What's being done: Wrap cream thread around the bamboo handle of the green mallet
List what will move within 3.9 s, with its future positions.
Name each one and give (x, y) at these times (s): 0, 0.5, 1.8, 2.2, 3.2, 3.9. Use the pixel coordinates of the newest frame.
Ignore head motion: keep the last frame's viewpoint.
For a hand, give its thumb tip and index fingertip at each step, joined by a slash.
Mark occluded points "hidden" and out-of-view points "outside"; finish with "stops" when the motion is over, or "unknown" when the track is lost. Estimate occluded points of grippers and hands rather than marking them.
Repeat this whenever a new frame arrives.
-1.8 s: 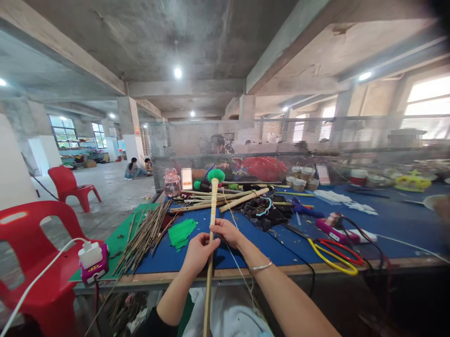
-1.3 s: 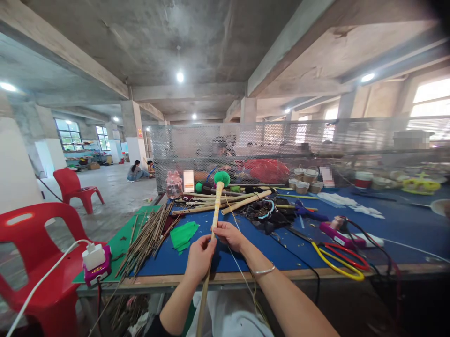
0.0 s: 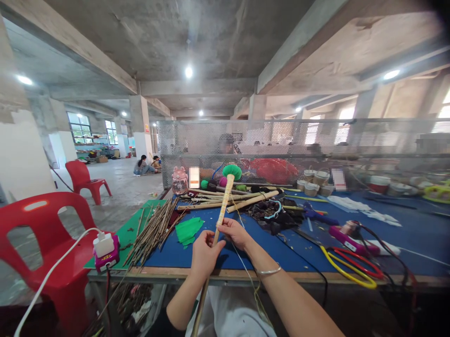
bamboo mallet with green head: (220, 222) (219, 223) (220, 222) (211, 225) (213, 227) (215, 227)
cream thread: (245, 267) (244, 267) (244, 267) (245, 268) (237, 284) (231, 272)
left hand: (223, 240)/(216, 237) (221, 237)/(215, 235) (220, 233)/(222, 236) (216, 231)/(215, 229) (217, 233)/(216, 230) (219, 235)/(218, 229)
right hand: (217, 227)/(218, 227) (216, 228)/(218, 229) (217, 229)/(217, 229) (218, 234)/(219, 240) unknown

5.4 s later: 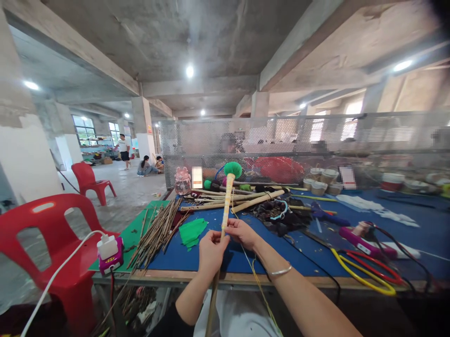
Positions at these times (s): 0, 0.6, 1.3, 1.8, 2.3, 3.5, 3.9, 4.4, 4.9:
left hand: (230, 236)/(224, 237) (228, 233)/(226, 240) (231, 234)/(231, 241) (227, 234)/(228, 245) stops

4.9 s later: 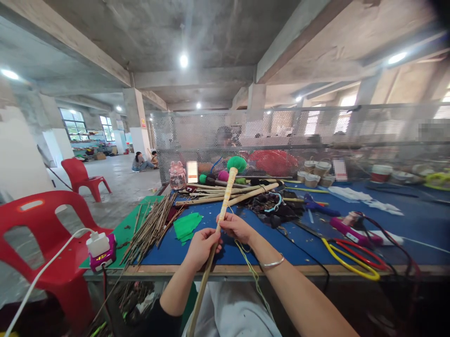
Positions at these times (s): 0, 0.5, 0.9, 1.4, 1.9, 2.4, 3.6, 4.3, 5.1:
left hand: (222, 231)/(221, 236) (221, 231)/(209, 218) (223, 234)/(205, 216) (221, 233)/(206, 216) (220, 230)/(207, 218) (219, 229)/(205, 217) (220, 230)/(206, 218) (218, 232)/(213, 224) (220, 228)/(216, 223)

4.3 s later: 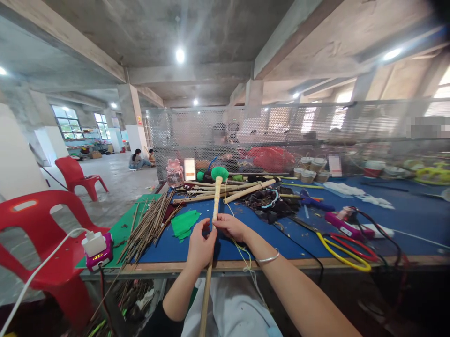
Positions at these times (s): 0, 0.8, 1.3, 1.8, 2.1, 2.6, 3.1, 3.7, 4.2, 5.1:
cream thread: (246, 263) (246, 260) (247, 262) (246, 261) (245, 259) (242, 255) (242, 254) (240, 252) stops
left hand: (215, 228)/(211, 221) (217, 224)/(214, 220) (218, 230)/(202, 214) (219, 229)/(204, 215) (220, 230)/(207, 216) (215, 226)/(209, 218) (216, 226)/(210, 221) (216, 226)/(207, 218) (216, 227)/(204, 216) (217, 228)/(204, 215)

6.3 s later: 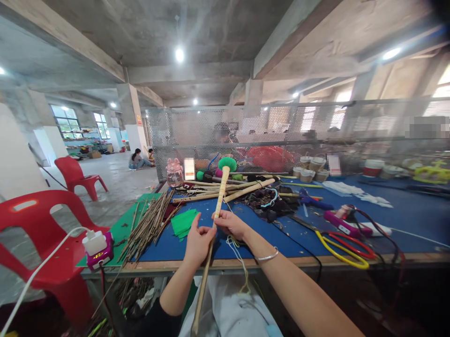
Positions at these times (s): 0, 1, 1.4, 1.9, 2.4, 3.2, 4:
bamboo mallet with green head: (217, 216) (214, 223) (207, 223) (203, 218) (202, 220) (205, 217) (205, 214)
cream thread: (236, 250) (237, 254) (237, 254) (255, 254) (279, 254) (252, 236) hidden
left hand: (217, 226)/(201, 214) (216, 225)/(212, 224) (212, 223)/(211, 230) (208, 224)/(204, 224) (207, 227)/(203, 227) stops
right hand: (214, 220)/(215, 219) (213, 221)/(215, 224) (212, 233)/(211, 232) unknown

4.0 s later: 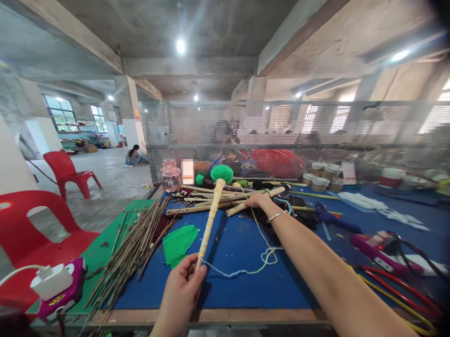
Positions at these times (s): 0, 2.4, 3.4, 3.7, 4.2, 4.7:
bamboo mallet with green head: (205, 242) (197, 260) (214, 256) (219, 249) (211, 244) (211, 243)
cream thread: hidden (334, 306) outside (251, 325) (249, 313) (250, 315)
left hand: (209, 265)/(206, 259) (205, 268)/(202, 263) (218, 275)/(215, 260) (221, 263)/(220, 258) (214, 252)/(216, 250) (219, 251)/(197, 231)

